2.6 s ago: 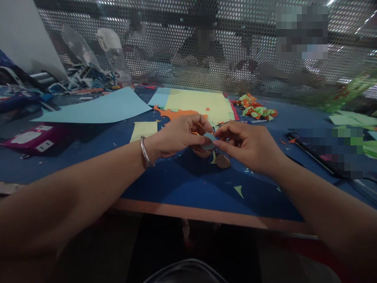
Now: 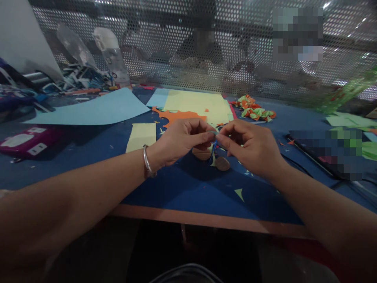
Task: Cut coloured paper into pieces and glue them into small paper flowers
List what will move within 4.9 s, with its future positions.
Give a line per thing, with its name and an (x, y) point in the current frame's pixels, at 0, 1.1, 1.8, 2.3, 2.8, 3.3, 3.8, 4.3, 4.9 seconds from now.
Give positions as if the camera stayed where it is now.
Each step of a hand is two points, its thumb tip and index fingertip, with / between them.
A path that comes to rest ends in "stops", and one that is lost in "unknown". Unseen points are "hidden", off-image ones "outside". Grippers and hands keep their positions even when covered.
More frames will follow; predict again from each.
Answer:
small light blue paper circle: (214, 134) (202, 140) (211, 134) (211, 135) (209, 137) (209, 140) (210, 136) (212, 131) (206, 143)
large light blue paper sheet: (99, 109) (99, 109) (99, 109) (112, 92) (184, 32) (181, 82) (185, 95) stops
left hand: (217, 136)/(213, 137) (203, 142)/(205, 137) (122, 117)/(129, 126) (91, 112)/(106, 110) (175, 59)/outside (177, 101)/(188, 88) (188, 108)/(192, 108) (212, 135)/(212, 132) (206, 149)/(210, 142)
right hand: (218, 138)/(221, 142) (207, 141)/(211, 150) (216, 135)/(221, 142) (217, 135)/(219, 141) (215, 137)/(219, 145) (216, 142)/(219, 149) (215, 138)/(219, 145) (210, 138)/(213, 146) (208, 143)/(214, 153)

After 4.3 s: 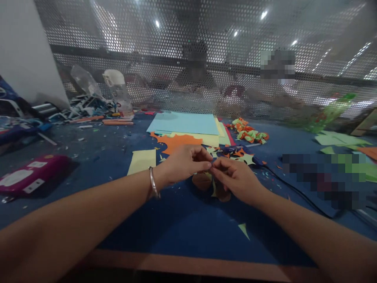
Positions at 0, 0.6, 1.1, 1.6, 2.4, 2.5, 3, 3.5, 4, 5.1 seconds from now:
small light blue paper circle: (212, 162) (206, 171) (208, 160) (211, 163) (214, 163) (214, 163) (213, 167) stops
left hand: (212, 166)/(212, 163) (207, 180)/(210, 171) (211, 159)/(206, 161) (221, 164)/(211, 163) (223, 166)/(215, 169) (222, 166)/(215, 170) (216, 174)/(214, 173) (214, 175)/(214, 176) (216, 177)/(212, 177) (217, 171)/(212, 178)
right hand: (211, 170)/(213, 177) (209, 173)/(215, 183) (217, 170)/(215, 168) (217, 170)/(215, 171) (216, 166)/(218, 168) (216, 166)/(218, 169) (216, 168)/(218, 171) (216, 170)/(214, 168) (216, 169)/(218, 171) (214, 169)/(219, 171)

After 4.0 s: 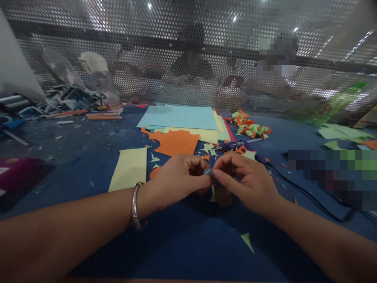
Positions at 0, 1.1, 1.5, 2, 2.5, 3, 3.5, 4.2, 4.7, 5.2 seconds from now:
small light blue paper circle: (208, 172) (211, 170) (208, 181) (204, 205) (198, 203) stops
orange paper circle: (154, 173) (154, 173) (154, 173) (160, 180) (188, 170) (204, 168) (206, 171) (208, 173) (210, 172) (211, 170)
left hand: (215, 181)/(210, 182) (217, 175)/(210, 182) (185, 157)/(184, 158) (161, 176)/(164, 171) (194, 165)/(190, 159) (207, 168)/(195, 161) (210, 170)/(210, 173) (213, 165)/(211, 177) (212, 173)/(207, 175) (214, 171)/(210, 170)
right hand: (215, 172)/(217, 175) (213, 173)/(218, 174) (211, 181)/(216, 183) (211, 205)/(214, 208) (207, 198)/(207, 203) (216, 179)/(209, 174) (218, 172)/(217, 174) (217, 171)/(219, 170) (215, 170)/(220, 170) (210, 175)/(213, 170)

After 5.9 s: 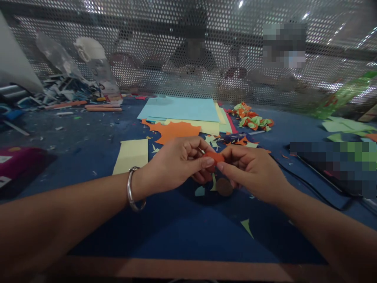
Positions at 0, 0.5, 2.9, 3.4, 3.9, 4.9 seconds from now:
orange paper circle: (214, 160) (211, 164) (213, 161) (213, 162) (210, 160) (205, 157)

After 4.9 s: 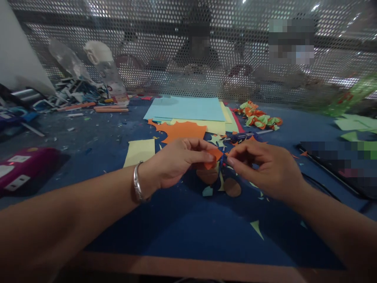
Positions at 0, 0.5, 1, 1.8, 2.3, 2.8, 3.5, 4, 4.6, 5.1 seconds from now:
orange paper circle: (213, 156) (214, 158) (219, 156) (220, 158) (219, 158) (221, 160) (217, 161) (225, 161) (221, 159) (208, 145)
left hand: (218, 158)/(216, 155) (220, 157)/(216, 157) (233, 160)/(225, 159) (231, 164)/(229, 165) (223, 164)/(225, 167) (224, 165)/(220, 160) (225, 167)/(216, 153) (229, 159)/(225, 153) (226, 163)/(223, 155) (213, 142)/(207, 147)
right hand: (228, 161)/(229, 165) (225, 166)/(219, 166) (223, 161)/(226, 164) (222, 160)/(227, 164) (223, 161)/(224, 158) (222, 164)/(226, 162) (221, 163)/(226, 164) (228, 157)/(232, 163) (223, 155)/(227, 161) (226, 162)/(222, 165)

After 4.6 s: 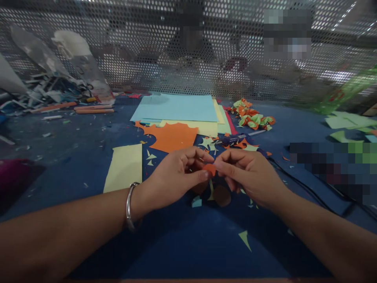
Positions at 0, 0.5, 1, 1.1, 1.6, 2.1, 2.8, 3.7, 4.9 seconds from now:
orange paper circle: (210, 169) (196, 154) (206, 166) (209, 168) (200, 134) (199, 136) (194, 130) (197, 133) (203, 143)
thin blue pen: hidden (213, 155) (213, 155) (213, 155) hidden hidden (218, 129) (211, 140) (212, 136)
left hand: (215, 174)/(212, 164) (202, 152)/(195, 155) (206, 163)/(203, 167) (208, 168)/(206, 173) (204, 132)/(202, 135) (202, 135)/(199, 139) (198, 130)/(194, 134) (201, 132)/(196, 138) (206, 140)/(202, 145)
right hand: (211, 166)/(217, 171) (217, 170)/(212, 172) (217, 177)/(218, 182) (216, 175)/(218, 180) (216, 172)/(215, 174) (214, 169)/(215, 169) (221, 147)/(217, 141) (216, 164)/(216, 165) (209, 163)/(212, 166)

